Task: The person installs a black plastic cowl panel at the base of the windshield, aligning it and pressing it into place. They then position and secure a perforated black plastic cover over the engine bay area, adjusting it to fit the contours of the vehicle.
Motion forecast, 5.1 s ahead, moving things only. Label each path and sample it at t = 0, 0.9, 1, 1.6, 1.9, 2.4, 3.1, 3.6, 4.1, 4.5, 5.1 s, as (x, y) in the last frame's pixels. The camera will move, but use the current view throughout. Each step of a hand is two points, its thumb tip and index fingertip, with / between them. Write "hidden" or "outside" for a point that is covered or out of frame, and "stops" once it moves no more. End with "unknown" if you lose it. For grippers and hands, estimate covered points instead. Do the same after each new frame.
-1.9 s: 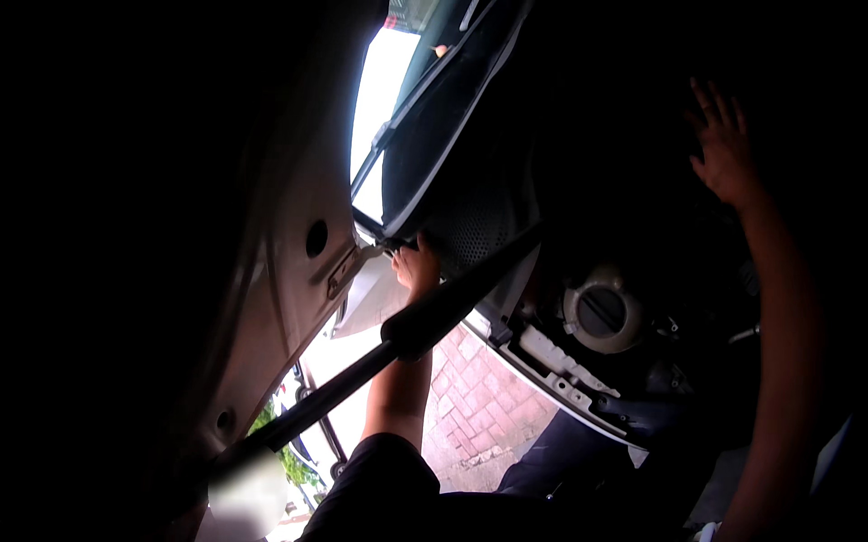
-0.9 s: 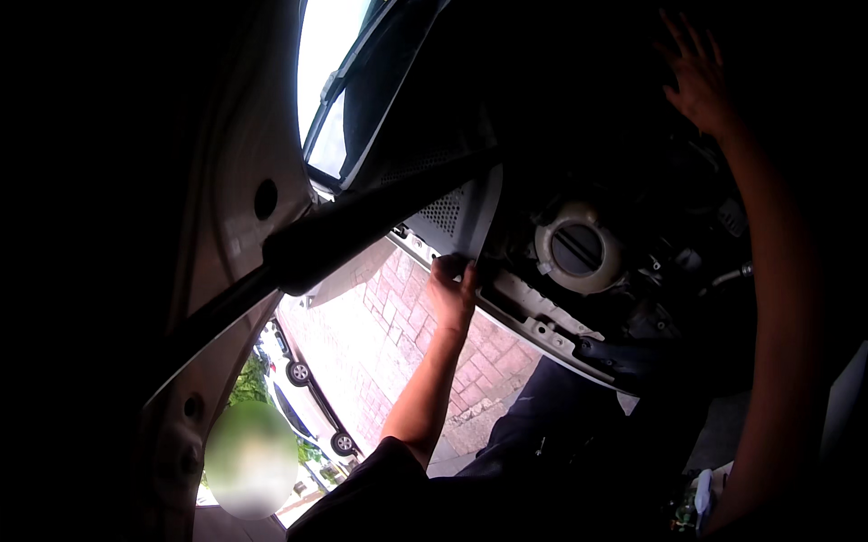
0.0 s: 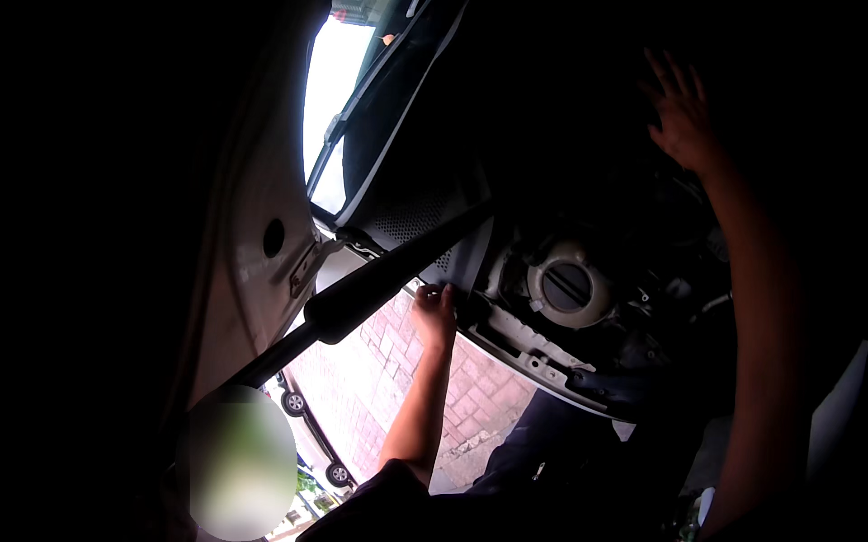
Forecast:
long black plastic cowl panel: (397, 102) (424, 19) (422, 8) outside outside outside (404, 25) (406, 52) (395, 122) (372, 161) (372, 161)
left hand: (450, 287)/(442, 292) (395, 167)/(389, 161) (394, 168)/(390, 164) (395, 175)/(392, 171) (396, 178)/(394, 173) (393, 187)/(383, 179) (382, 216)/(375, 215) (376, 218)/(370, 218) (384, 201)/(360, 189) (422, 307)/(399, 283) (350, 318)/(351, 311)
right hand: (657, 121)/(643, 75) (650, 129)/(638, 83) (648, 130)/(636, 84) (523, 19)/outside (505, 1)/outside outside (487, 46)/(478, 27) (460, 80)/(453, 69) (574, 264)/(565, 239) (496, 371)/(491, 354) (449, 343)/(454, 335)

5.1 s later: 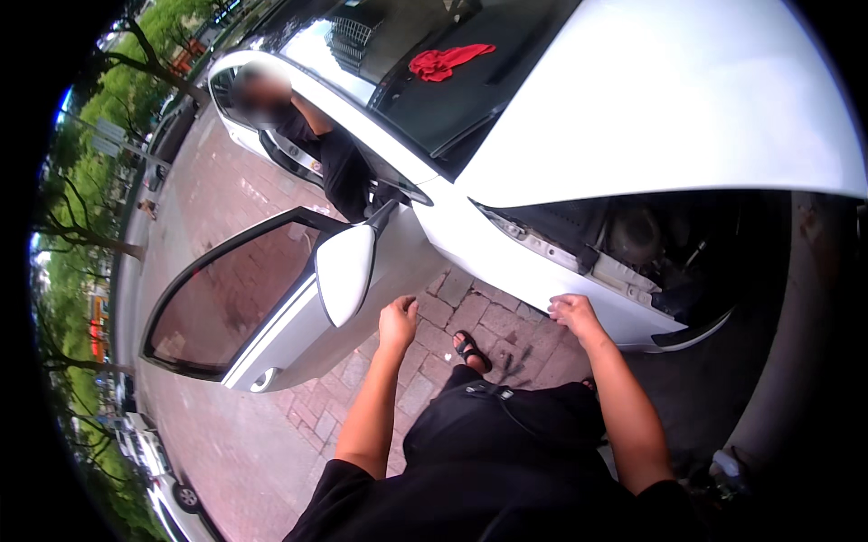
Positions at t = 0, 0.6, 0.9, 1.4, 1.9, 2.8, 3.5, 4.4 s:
long black plastic cowl panel: (475, 142) (475, 142) (516, 116) (518, 114) (528, 123) (513, 115) (524, 119) (515, 114)
left hand: (416, 305)/(412, 300) (435, 200)/(436, 190) (451, 205)/(456, 192) (457, 223)/(466, 206) (454, 216)/(468, 197) (452, 214)/(469, 200) stops
right hand: (553, 303)/(548, 301) (531, 189)/(534, 192) (519, 203)/(526, 205) (504, 221)/(513, 222) (499, 225)/(506, 226) (485, 217)/(487, 199) (498, 235)/(502, 226) (492, 228)/(494, 216)

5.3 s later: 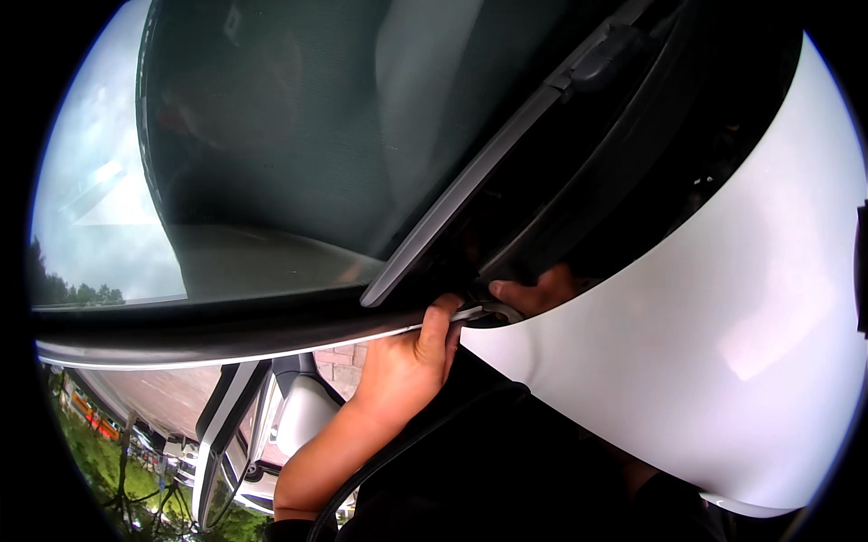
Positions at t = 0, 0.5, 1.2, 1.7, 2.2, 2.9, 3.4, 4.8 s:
long black plastic cowl panel: (644, 135) (637, 131) (630, 132) (630, 130) (633, 124) (632, 119) (644, 113) (624, 65)
left hand: (452, 323)/(452, 293) (418, 333)/(418, 300) (422, 330)/(420, 302) (421, 333)/(418, 305) (422, 331)/(418, 305) (425, 330)/(418, 304) (423, 323)/(418, 300) (114, 215)/(68, 200)
right hand: (495, 291)/(496, 267) (497, 299)/(492, 275) (487, 302)/(487, 281) (498, 290)/(502, 286) (541, 241)/(555, 250) (550, 233)/(569, 239) (558, 244)/(578, 234) (591, 174)/(620, 137)

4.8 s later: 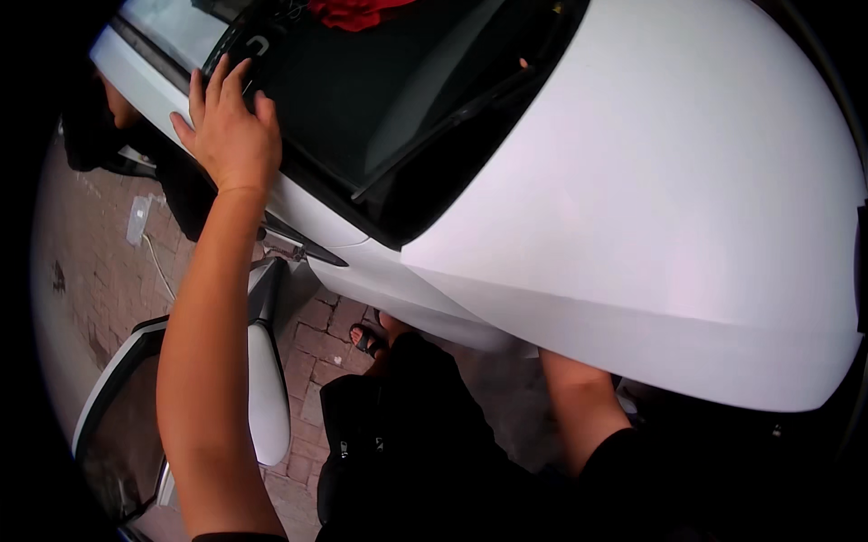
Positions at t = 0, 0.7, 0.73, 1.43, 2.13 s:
left hand: (255, 91)/(248, 57) (368, 374)/(339, 355) (380, 379)/(352, 361) (558, 309)/(548, 293) (536, 264)/(532, 288)
right hand: (501, 202)/(518, 178) (569, 422)/(571, 409) (573, 424)/(575, 412) (632, 409)/(630, 403) (692, 255)/(692, 251)

